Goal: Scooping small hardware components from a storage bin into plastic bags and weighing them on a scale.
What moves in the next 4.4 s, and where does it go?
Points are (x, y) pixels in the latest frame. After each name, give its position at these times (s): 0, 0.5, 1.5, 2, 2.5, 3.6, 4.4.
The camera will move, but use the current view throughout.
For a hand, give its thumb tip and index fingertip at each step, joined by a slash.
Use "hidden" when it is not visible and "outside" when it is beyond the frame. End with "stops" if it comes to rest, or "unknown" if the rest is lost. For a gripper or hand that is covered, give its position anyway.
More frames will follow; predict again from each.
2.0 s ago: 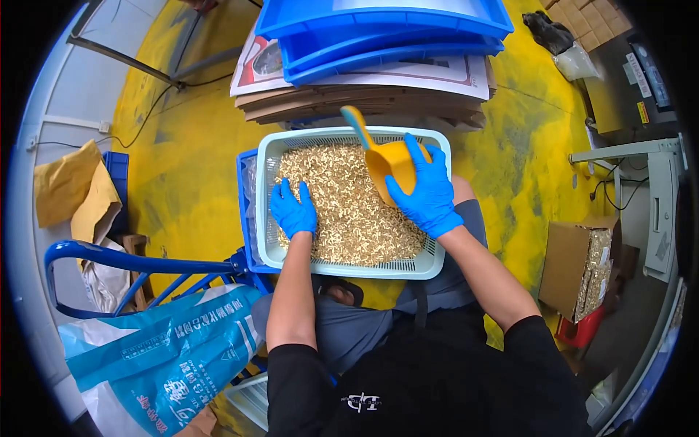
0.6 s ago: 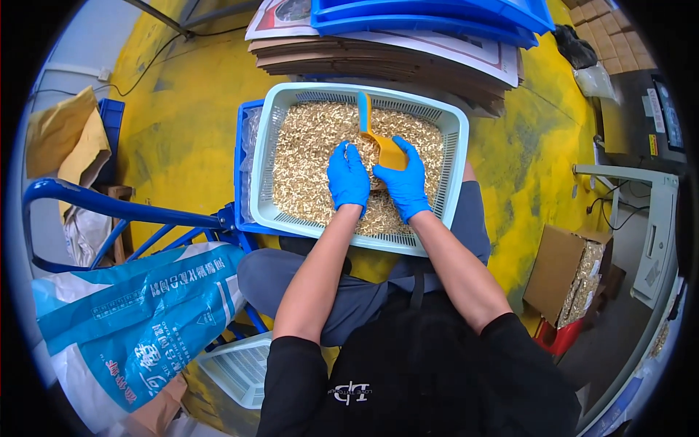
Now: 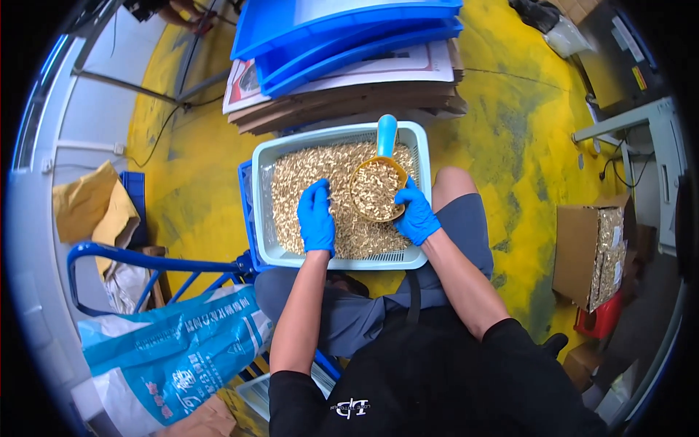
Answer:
yellow scoop with blue handle: (379, 184) (375, 185) (366, 198) (360, 194) hidden (380, 218) (389, 219)
small clear plastic bag: hidden hidden outside outside hidden (317, 194) (323, 189)
left hand: (321, 188)/(325, 182) (312, 185)/(292, 167) outside/(371, 2) (224, 16)/(230, 1) (320, 170)/(331, 177) (332, 224)/(322, 229) (336, 217)/(333, 213)
right hand: (395, 197)/(390, 168) (389, 197)/(392, 168) (377, 209)/(383, 183) (373, 200)/(379, 176) (365, 195)/(362, 200) (395, 217)/(390, 196) (403, 217)/(396, 199)

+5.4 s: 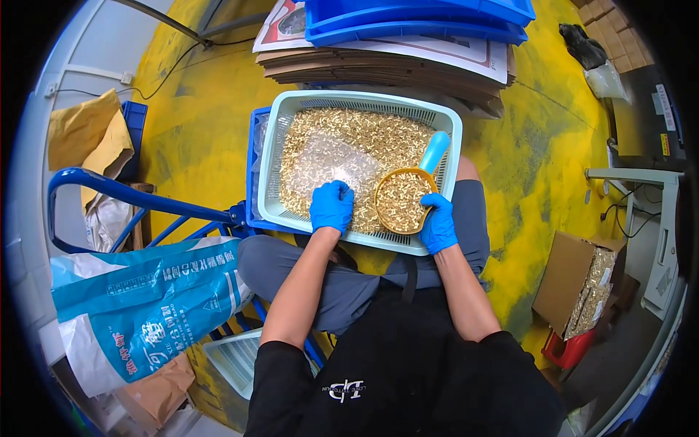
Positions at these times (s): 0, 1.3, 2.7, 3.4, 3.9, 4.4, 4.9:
yellow scoop with blue handle: (407, 197) (375, 216) (398, 193) (395, 190) (402, 168) (405, 162) (396, 160)
small clear plastic bag: (333, 166) (335, 171) (342, 161) (344, 160) (351, 150) (359, 149) (360, 155)
left hand: (349, 192)/(344, 190) (352, 194)/(352, 196) (360, 187)/(359, 185) (355, 194)/(355, 194) (362, 179)/(354, 188) (369, 175)/(365, 185) (369, 177)/(370, 187)
right hand: (422, 200)/(414, 181) (390, 207)/(374, 195) (414, 188)/(401, 178) (411, 180)/(405, 173) (394, 147)/(395, 154) (386, 142)/(392, 142) (365, 134)/(384, 136)

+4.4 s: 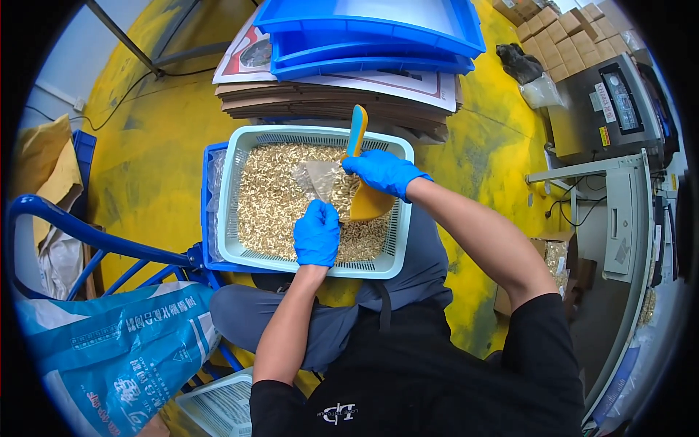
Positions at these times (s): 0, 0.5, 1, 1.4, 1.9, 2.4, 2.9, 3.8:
yellow scoop with blue handle: (366, 191) (359, 190) (354, 188) (346, 188) (341, 192) (336, 199) (330, 193) (369, 174)
small clear plastic bag: (320, 181) (321, 188) (321, 191) (317, 193) (316, 194) (318, 199) (325, 202) (315, 200)
left hand: (331, 206)/(327, 217) (332, 209)/(333, 218) (331, 207)/(333, 216) (329, 207)/(333, 216) (329, 208)/(333, 217) (325, 210)/(330, 218) (323, 211)/(327, 217) (318, 217)/(321, 228)
right hand: (348, 173)/(351, 173) (329, 167)/(344, 167) (322, 169)/(340, 165) (310, 174)/(330, 167) (307, 180)/(325, 171) (306, 184)/(326, 176) (315, 186)/(334, 173) (325, 183)/(339, 146)

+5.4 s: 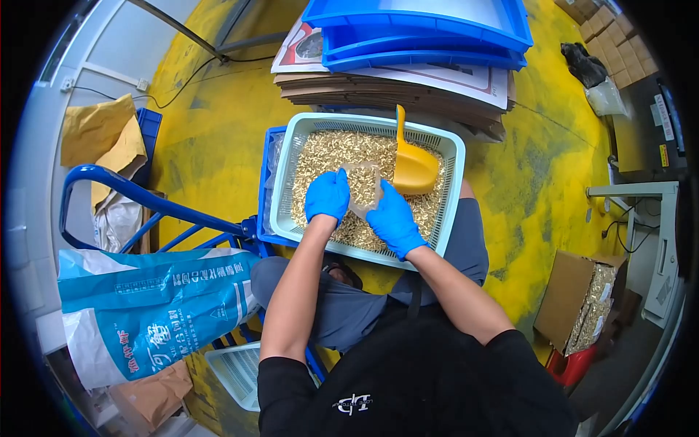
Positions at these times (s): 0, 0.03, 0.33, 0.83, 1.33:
small clear plastic bag: (363, 188) (364, 186) (358, 179) (362, 188) (272, 225)
left hand: (345, 172)/(338, 188) (345, 170)/(339, 186) (378, 184)/(355, 203) (363, 185)/(355, 195) (265, 236)/(266, 227)
right hand: (371, 207)/(382, 181) (369, 207)/(382, 179) (363, 215)/(367, 193) (392, 218)/(390, 207) (427, 220)/(423, 213)

